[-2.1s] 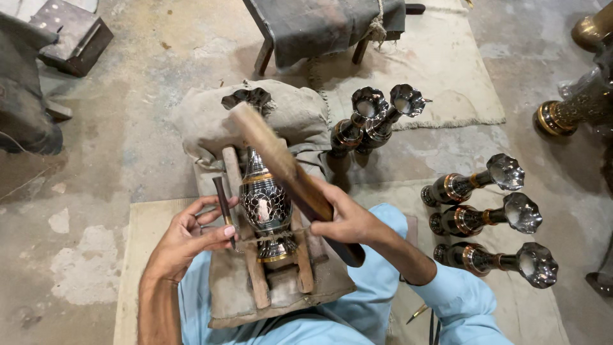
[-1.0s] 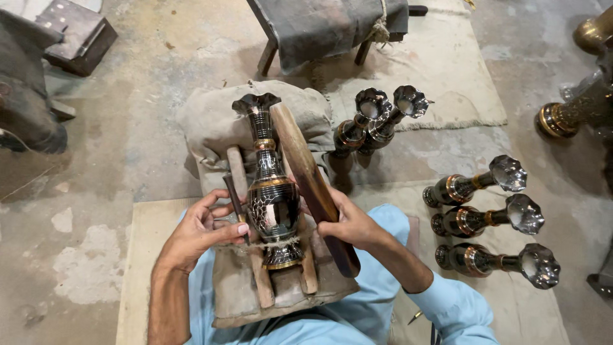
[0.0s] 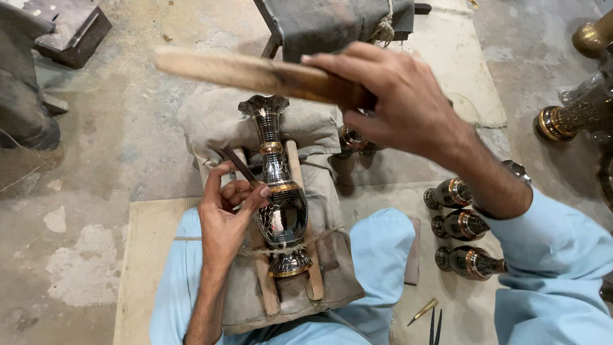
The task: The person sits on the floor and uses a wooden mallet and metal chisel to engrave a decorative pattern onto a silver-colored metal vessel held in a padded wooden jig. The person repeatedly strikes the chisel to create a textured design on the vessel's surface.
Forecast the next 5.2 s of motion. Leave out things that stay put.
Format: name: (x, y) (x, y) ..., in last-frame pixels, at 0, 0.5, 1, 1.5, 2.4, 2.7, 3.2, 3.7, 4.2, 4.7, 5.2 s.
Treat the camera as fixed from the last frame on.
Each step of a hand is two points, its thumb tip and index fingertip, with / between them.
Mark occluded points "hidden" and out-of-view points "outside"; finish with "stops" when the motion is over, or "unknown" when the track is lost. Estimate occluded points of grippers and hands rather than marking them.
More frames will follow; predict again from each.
long wooden mallet stick: (292, 82) (319, 83) (338, 93) (342, 89) (325, 83) (354, 95) (405, 143) (370, 187) (404, 177) (373, 177) (385, 154)
dark metal chisel: (245, 172) (244, 170) (251, 168) (280, 168) (254, 166) (250, 168) (226, 165) (312, 184) (326, 191) (311, 183) (274, 185)
left hand: (263, 190)/(238, 164) (265, 188)/(240, 165) (266, 187)/(244, 159) (275, 192)/(275, 154) (267, 189)/(248, 159) (268, 191)/(248, 165) (245, 187)/(226, 160) (303, 206)/(312, 174) (313, 210)/(329, 178) (304, 203)/(310, 168) (286, 201)/(267, 179)
right hand: (350, 107)/(316, 59) (348, 88)/(292, 60) (364, 100)/(308, 67) (398, 136)/(368, 88) (373, 100)/(328, 72) (363, 95)/(309, 72) (378, 204)/(376, 163) (371, 231)/(383, 200) (394, 219)/(408, 180) (397, 191)/(398, 156) (397, 151)/(371, 126)

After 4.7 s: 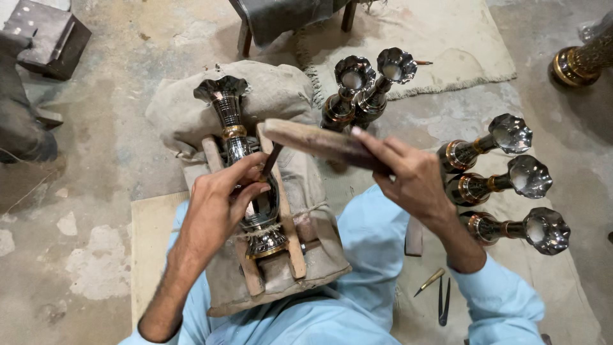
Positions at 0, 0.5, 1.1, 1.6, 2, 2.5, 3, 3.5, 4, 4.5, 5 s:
long wooden mallet stick: (345, 150) (335, 124) (337, 126) (365, 165) (378, 170) (390, 168) (347, 182) (340, 163) (363, 121) (311, 72) (226, 73)
dark metal chisel: (269, 165) (234, 172) (248, 170) (268, 157) (280, 160) (291, 173) (292, 178) (284, 166) (275, 163) (251, 157) (227, 166)
left hand: (265, 186)/(265, 150) (250, 186)/(225, 166) (256, 188)/(240, 159) (264, 179)/(266, 143) (270, 181)/(283, 148) (272, 188)/(292, 160) (271, 192)/(291, 168) (271, 185)/(283, 152) (264, 184)/(272, 149) (253, 179)/(246, 148) (247, 182)/(221, 161)
right hand: (375, 162)/(365, 125) (352, 119)/(309, 97) (352, 131)/(325, 96) (361, 206)/(369, 170) (335, 225)/(343, 215) (352, 202)/(363, 206) (347, 209)/(356, 197) (356, 194)/(360, 170) (359, 168)/(364, 139) (343, 132)/(345, 105) (310, 100)/(300, 74)

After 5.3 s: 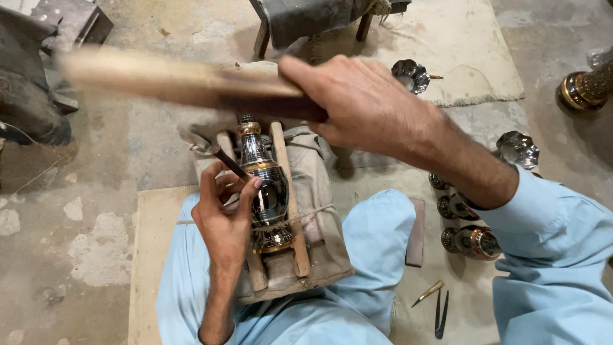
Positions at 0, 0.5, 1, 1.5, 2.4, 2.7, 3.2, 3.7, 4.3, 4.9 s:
long wooden mallet stick: (220, 90) (232, 93) (305, 95) (317, 103) (288, 84) (331, 113) (346, 116) (352, 146) (379, 145) (342, 184)
dark metal chisel: (235, 168) (237, 169) (229, 171) (235, 172) (252, 161) (260, 160) (270, 155) (292, 157) (300, 166) (283, 165)
left hand: (257, 180)/(229, 164) (258, 182)/(232, 165) (255, 180)/(227, 167) (257, 179)/(229, 170) (267, 173)/(244, 151) (271, 178)/(253, 151) (271, 176)/(266, 144) (285, 180)/(290, 146) (285, 186)/(298, 153) (276, 190)/(281, 153)
right hand: (313, 113)/(300, 84) (327, 120)/(309, 85) (339, 112)/(320, 65) (326, 96)/(280, 78) (354, 112)/(321, 64) (366, 118)/(333, 92) (382, 135)/(364, 102) (386, 173)/(373, 138) (378, 181)/(385, 165) (366, 207)/(350, 169)

